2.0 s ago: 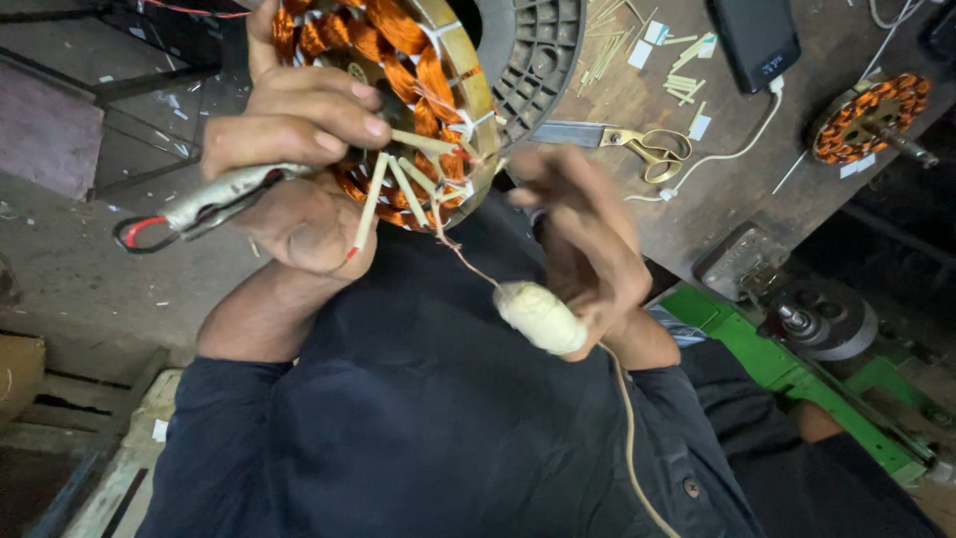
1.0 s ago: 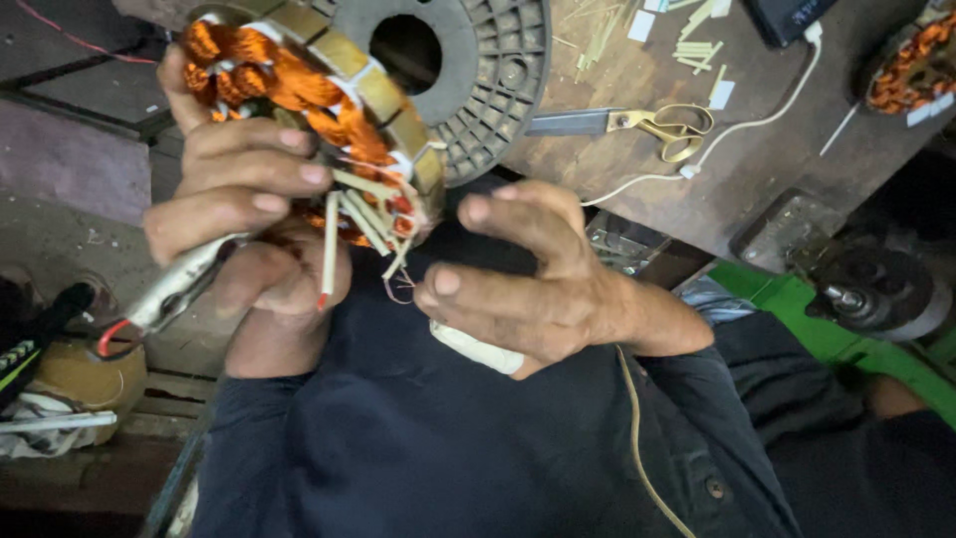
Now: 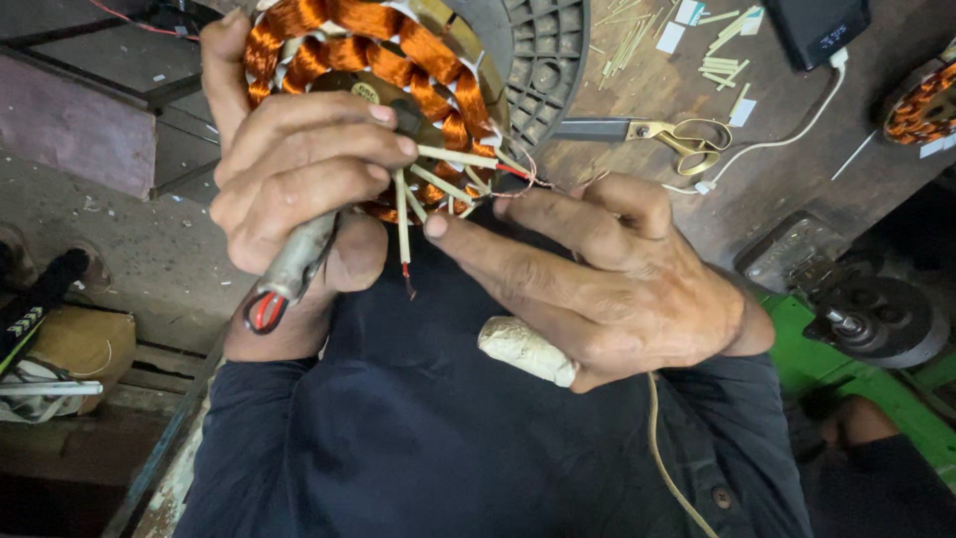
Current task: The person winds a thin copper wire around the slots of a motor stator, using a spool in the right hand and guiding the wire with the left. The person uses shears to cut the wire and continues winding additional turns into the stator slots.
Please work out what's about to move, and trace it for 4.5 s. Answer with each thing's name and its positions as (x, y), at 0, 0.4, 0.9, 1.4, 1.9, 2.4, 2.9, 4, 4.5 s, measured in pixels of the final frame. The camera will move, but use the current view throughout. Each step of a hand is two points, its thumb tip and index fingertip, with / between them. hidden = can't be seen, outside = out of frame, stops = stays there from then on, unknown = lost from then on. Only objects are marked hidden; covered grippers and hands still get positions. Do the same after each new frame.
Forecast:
copper-wound motor stator with metal shaft and sleeved leads: (373, 102) (386, 112) (351, 133) (370, 145) (403, 149) (381, 147) (374, 118) (395, 47) (353, 54)
left hand: (381, 258)/(376, 183) (387, 207)/(388, 176) (201, 220)/(271, 157) (172, 191)/(261, 145) (189, 212)/(283, 160) (231, 251)/(296, 169) (305, 226)/(330, 162) (440, 173)/(414, 150) (440, 141)/(447, 122)
right hand: (515, 354)/(480, 255) (494, 359)/(441, 278) (562, 486)/(535, 463) (495, 387)/(469, 301) (507, 385)/(484, 287) (441, 384)/(418, 232) (529, 329)/(526, 207) (490, 189)/(511, 163) (590, 139)/(586, 123)

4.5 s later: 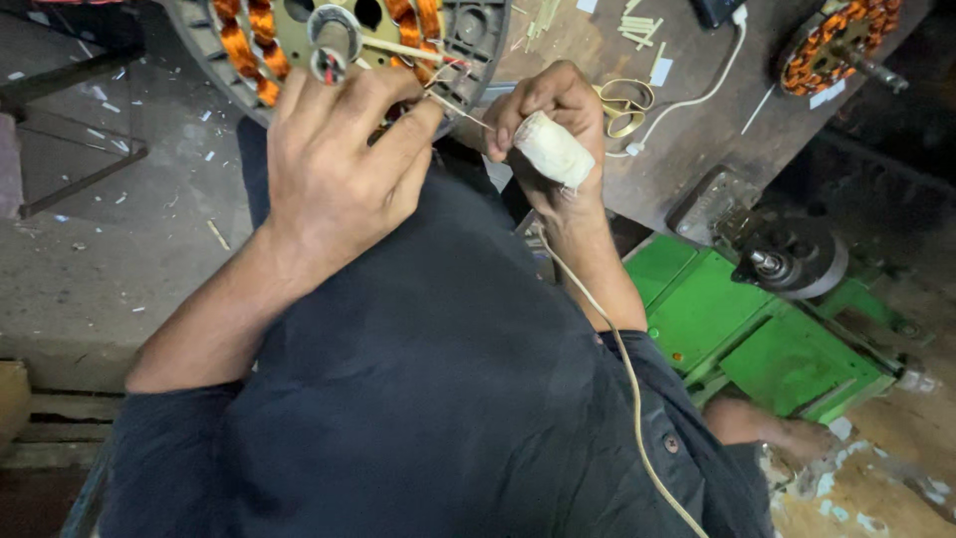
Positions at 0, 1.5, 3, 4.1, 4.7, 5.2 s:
left hand: (418, 130)/(428, 109) (510, 157)/(517, 136) (480, 129)/(477, 108) (500, 125)/(501, 109) (488, 139)/(498, 123) (494, 155)/(500, 135)
right hand: (545, 123)/(538, 111) (616, 102)/(625, 70) (502, 184)/(532, 162) (580, 121)/(580, 117) (553, 151)/(584, 148) (536, 144)/(531, 133)

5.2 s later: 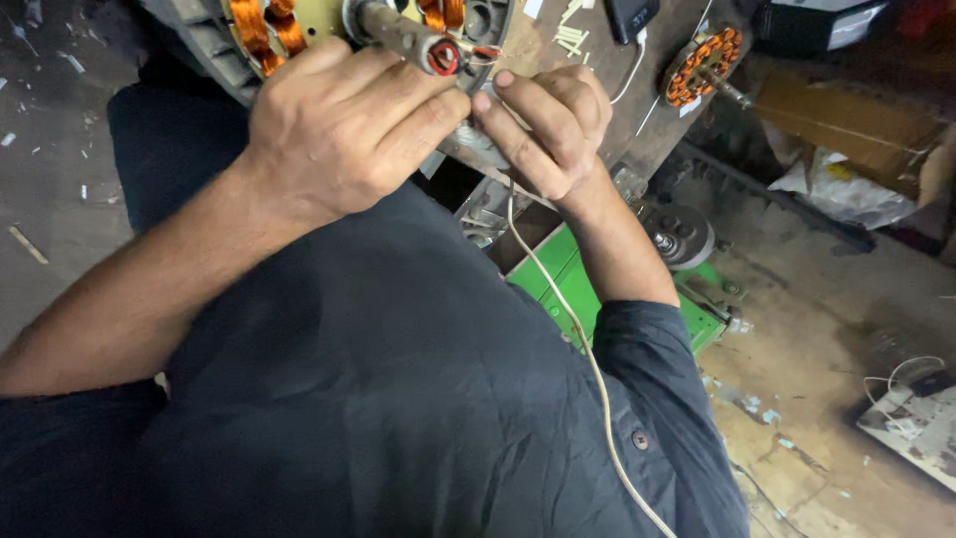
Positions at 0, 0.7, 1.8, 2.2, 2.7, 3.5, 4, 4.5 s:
left hand: (449, 113)/(455, 89) (447, 103)/(456, 88) (448, 111)/(450, 93) (452, 116)/(453, 102) (451, 124)/(452, 103) (450, 121)/(453, 104) (444, 118)/(448, 106) (453, 134)/(453, 113)
right hand: (477, 107)/(480, 92) (507, 108)/(479, 124) (485, 154)/(482, 136) (496, 124)/(509, 118) (478, 158)/(479, 135) (478, 159)/(506, 143) (461, 170)/(514, 126) (473, 187)/(496, 131)

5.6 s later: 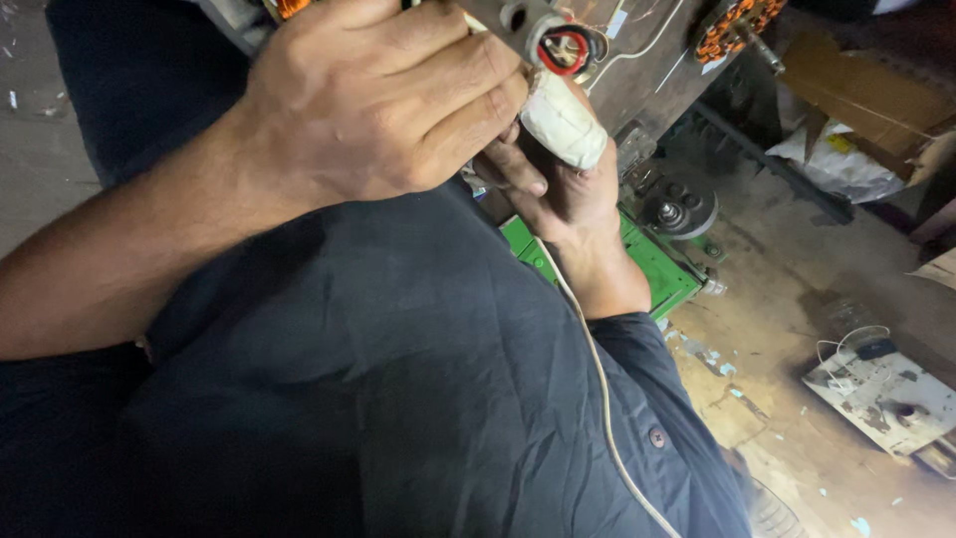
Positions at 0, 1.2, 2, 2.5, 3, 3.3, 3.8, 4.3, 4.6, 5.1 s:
left hand: (483, 88)/(492, 63) (478, 82)/(479, 77) (487, 90)/(484, 81) (492, 90)/(491, 83) (490, 91)/(488, 84) (482, 95)/(486, 86) (491, 98)/(489, 85) (487, 91)/(482, 87) (485, 105)/(491, 91) (478, 98)/(482, 91)
right hand: (509, 132)/(515, 102) (526, 94)/(552, 82) (529, 101)/(560, 78) (525, 110)/(547, 70) (516, 116)/(546, 80) (546, 106)/(562, 66) (524, 116)/(539, 93) (522, 100)/(553, 92) (516, 129)/(532, 101) (524, 108)/(550, 101)

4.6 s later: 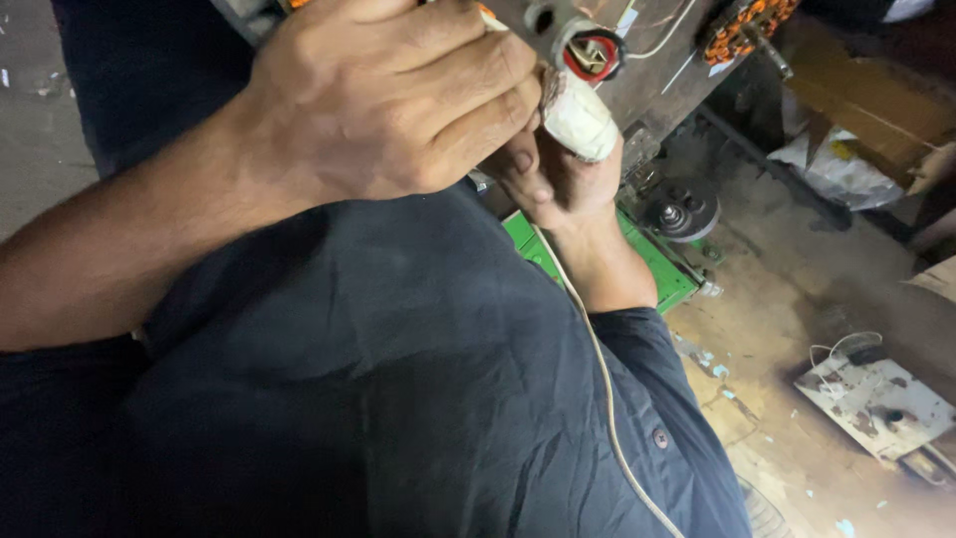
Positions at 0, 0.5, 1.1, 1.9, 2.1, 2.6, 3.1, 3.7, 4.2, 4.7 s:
left hand: (493, 87)/(498, 73) (486, 80)/(488, 73) (495, 84)/(495, 66) (490, 72)/(477, 69) (490, 67)/(485, 63) (495, 76)/(491, 67) (491, 65)/(489, 58) (495, 72)/(492, 53) (486, 78)/(491, 57) (484, 70)/(482, 58)
right hand: (516, 116)/(532, 88) (524, 95)/(553, 88) (542, 92)/(574, 63) (561, 98)/(585, 67) (534, 96)/(563, 87) (525, 114)/(538, 86) (512, 92)/(549, 73) (537, 115)/(583, 95) (509, 113)/(525, 81) (514, 122)/(569, 98)

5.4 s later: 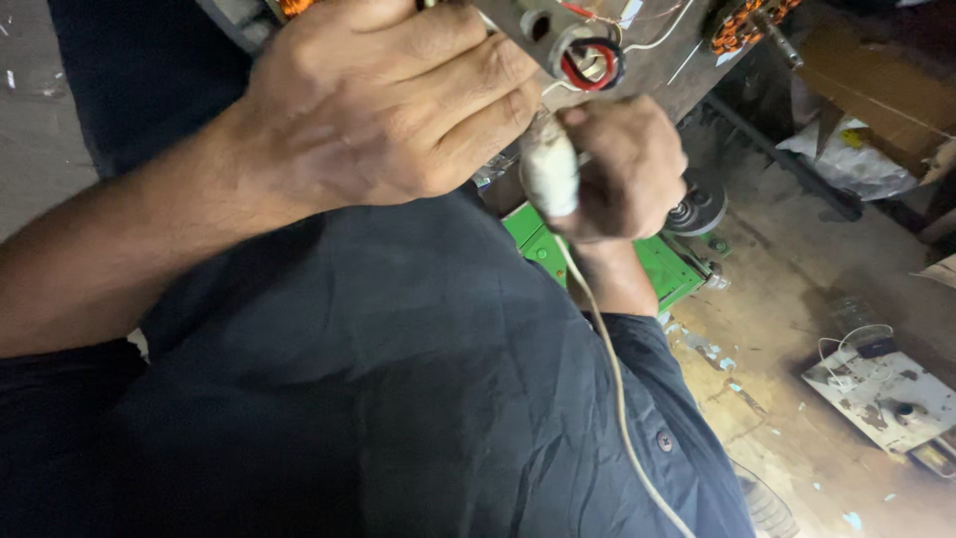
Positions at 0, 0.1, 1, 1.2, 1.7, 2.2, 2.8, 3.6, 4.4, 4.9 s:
left hand: (492, 74)/(493, 63) (491, 79)/(495, 62) (499, 79)/(495, 70) (505, 78)/(505, 59) (492, 72)/(488, 63) (489, 75)/(488, 67) (488, 66)/(495, 57) (511, 84)/(512, 69) (555, 94)/(587, 103) (573, 114)/(591, 111)
right hand: (530, 127)/(572, 119) (542, 107)/(588, 96) (545, 87)/(559, 88) (522, 103)/(560, 75) (549, 83)/(591, 83) (529, 107)/(564, 78) (539, 85)/(569, 77) (528, 131)/(588, 79) (540, 148)/(631, 70) (543, 136)/(637, 97)

